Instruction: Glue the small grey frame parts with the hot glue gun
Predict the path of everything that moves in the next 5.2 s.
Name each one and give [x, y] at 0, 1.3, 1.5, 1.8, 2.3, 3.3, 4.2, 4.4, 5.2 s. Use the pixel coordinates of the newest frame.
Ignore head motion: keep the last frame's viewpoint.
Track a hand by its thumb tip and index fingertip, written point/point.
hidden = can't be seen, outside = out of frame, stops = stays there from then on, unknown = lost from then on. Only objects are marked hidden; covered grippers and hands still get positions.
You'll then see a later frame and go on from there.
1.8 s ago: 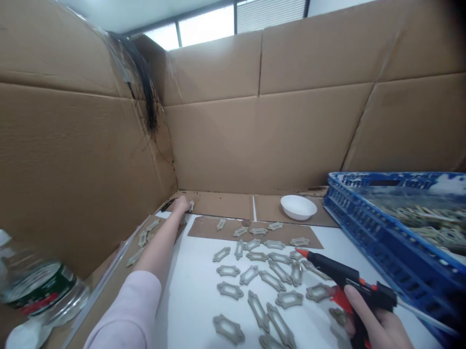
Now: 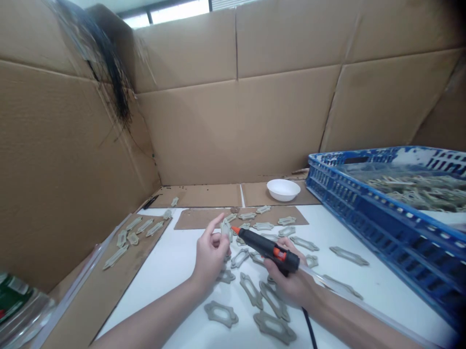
black and orange hot glue gun: [268, 249] [265, 252] [265, 252] [264, 254] [263, 254] [259, 256] [258, 252] [259, 249] [259, 246]
small grey frame part: [226, 231] [228, 234] [227, 234] [228, 235] [227, 235] [204, 220] [213, 225] [216, 226] [222, 229]
left hand: [228, 234]/[223, 216] [234, 237]/[229, 223] [234, 238]/[229, 223] [234, 239]/[229, 224] [232, 239]/[229, 224] [209, 223]/[211, 226] [217, 227]/[218, 231] [219, 228]/[220, 231] [224, 231]/[225, 234]
right hand: [266, 256]/[275, 269] [262, 259]/[274, 272] [263, 260]/[274, 272] [262, 262]/[273, 273] [262, 263]/[273, 274] [258, 263]/[268, 275] [258, 260]/[267, 270] [258, 259]/[265, 268] [259, 255]/[264, 265]

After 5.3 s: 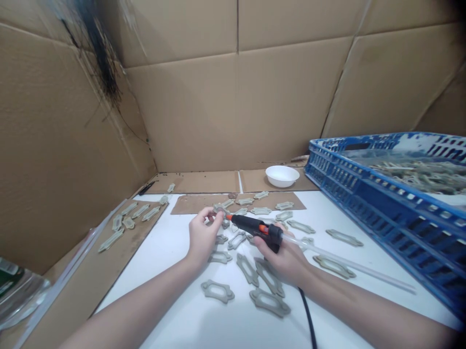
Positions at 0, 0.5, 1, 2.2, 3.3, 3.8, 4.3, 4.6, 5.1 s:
black and orange hot glue gun: [256, 228] [258, 228] [259, 229] [265, 221] [266, 219] [263, 221] stops
small grey frame part: [219, 212] [219, 213] [220, 213] [214, 206] [194, 201] [182, 201] [181, 188] stops
left hand: [222, 213]/[222, 217] [223, 213]/[222, 218] [222, 214]/[221, 219] [218, 210]/[217, 217] [197, 203]/[197, 206] [180, 202]/[183, 206] [182, 179]/[179, 179] [188, 184]/[188, 190] [210, 225]/[208, 225]
right hand: [256, 237]/[262, 246] [257, 237]/[260, 244] [258, 237]/[259, 241] [263, 230]/[262, 236] [263, 229]/[264, 235] [261, 231]/[263, 237] [261, 232]/[261, 237] [261, 231]/[261, 238] [260, 230]/[260, 234]

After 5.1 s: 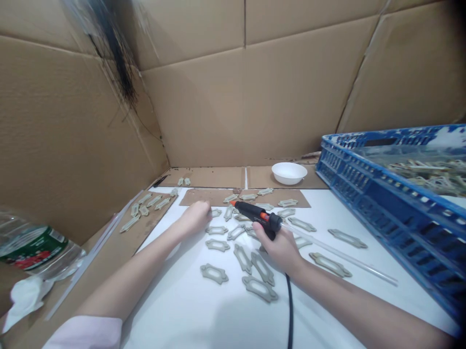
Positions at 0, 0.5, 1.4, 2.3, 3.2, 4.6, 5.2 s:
black and orange hot glue gun: [257, 215] [256, 218] [253, 220] [253, 222] [253, 223] [254, 223] [250, 225]
small grey frame part: [215, 213] [222, 206] [223, 211] [223, 211] [223, 211] [223, 210] [210, 193]
left hand: [212, 217]/[211, 217] [226, 211]/[224, 208] [225, 214]/[227, 202] [227, 215]/[228, 203] [227, 215]/[228, 203] [226, 214]/[227, 203] [214, 195]/[212, 196]
right hand: [256, 224]/[257, 228] [254, 225]/[255, 229] [252, 228]/[254, 237] [251, 229]/[259, 241] [251, 230]/[258, 243] stops

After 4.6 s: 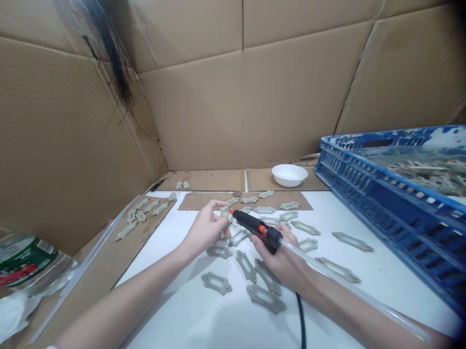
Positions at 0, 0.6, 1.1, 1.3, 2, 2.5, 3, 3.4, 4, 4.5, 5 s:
black and orange hot glue gun: [257, 228] [254, 230] [254, 231] [254, 231] [255, 230] [254, 228] [262, 216] [264, 215] [262, 217] stops
small grey frame part: [225, 214] [211, 197] [219, 206] [219, 206] [220, 206] [217, 204] [217, 202] [201, 201] [170, 199] [168, 189] [163, 188]
left hand: [228, 219]/[228, 207] [215, 199]/[212, 199] [221, 210]/[217, 210] [222, 210]/[218, 210] [222, 211]/[218, 211] [218, 208]/[215, 208] [219, 205]/[216, 205] [205, 203]/[202, 205] [168, 192]/[169, 194] [158, 175]/[155, 176] [161, 188]/[157, 191]
right hand: [255, 236]/[264, 249] [254, 239]/[265, 250] [255, 239]/[267, 253] [255, 240]/[266, 253] [254, 239]/[262, 253] [254, 236]/[261, 250] [260, 226]/[262, 235] [261, 224]/[263, 234] [260, 225]/[259, 227] [259, 225]/[258, 228] [259, 227]/[259, 233]

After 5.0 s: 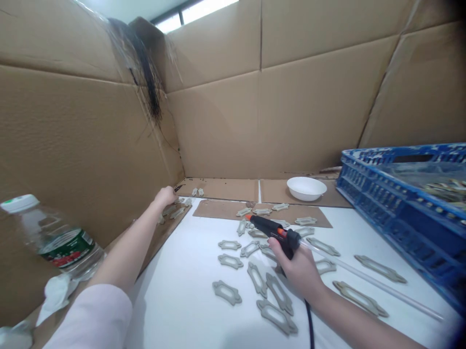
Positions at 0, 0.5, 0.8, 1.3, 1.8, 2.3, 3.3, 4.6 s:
black and orange hot glue gun: [274, 230] [273, 232] [274, 231] [276, 228] [278, 226] [274, 231] [273, 241] [272, 243]
small grey frame part: [181, 193] [177, 192] [183, 190] [185, 184] [182, 196] stops
small grey frame part: [229, 245] [229, 245] [229, 245] [229, 245] [233, 245] [231, 213] [240, 222] [238, 221]
left hand: [179, 194]/[175, 195] [176, 194]/[171, 193] [184, 191]/[177, 193] [187, 190]/[184, 194] [227, 250]/[229, 248] [237, 215]/[231, 218] [241, 226]/[243, 214] [240, 226]/[241, 213]
right hand: [272, 240]/[271, 246] [271, 240]/[270, 245] [271, 239]/[271, 245] [274, 236]/[272, 242] [276, 235]/[272, 239] [273, 239]/[274, 247] [271, 248]/[282, 262] [269, 251]/[279, 267]

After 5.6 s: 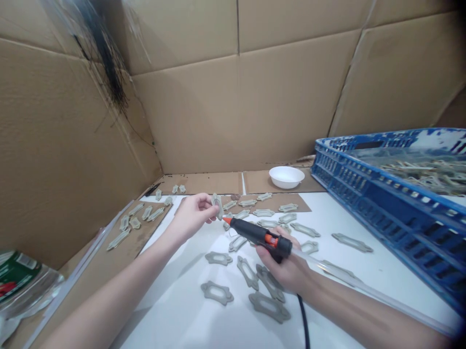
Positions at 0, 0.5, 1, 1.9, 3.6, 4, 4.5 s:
black and orange hot glue gun: [261, 237] [258, 237] [258, 237] [273, 219] [265, 226] stops
small grey frame part: [217, 206] [221, 213] [222, 214] [207, 197] hidden [194, 185] [194, 185]
left hand: [219, 209]/[217, 213] [223, 215]/[216, 216] [224, 216]/[217, 218] [210, 198]/[205, 204] unknown
right hand: [260, 245]/[264, 253] [258, 244]/[268, 256] [257, 243]/[268, 256] [267, 229]/[268, 237] [263, 232]/[267, 240] [263, 229]/[267, 238] [263, 232]/[261, 235]

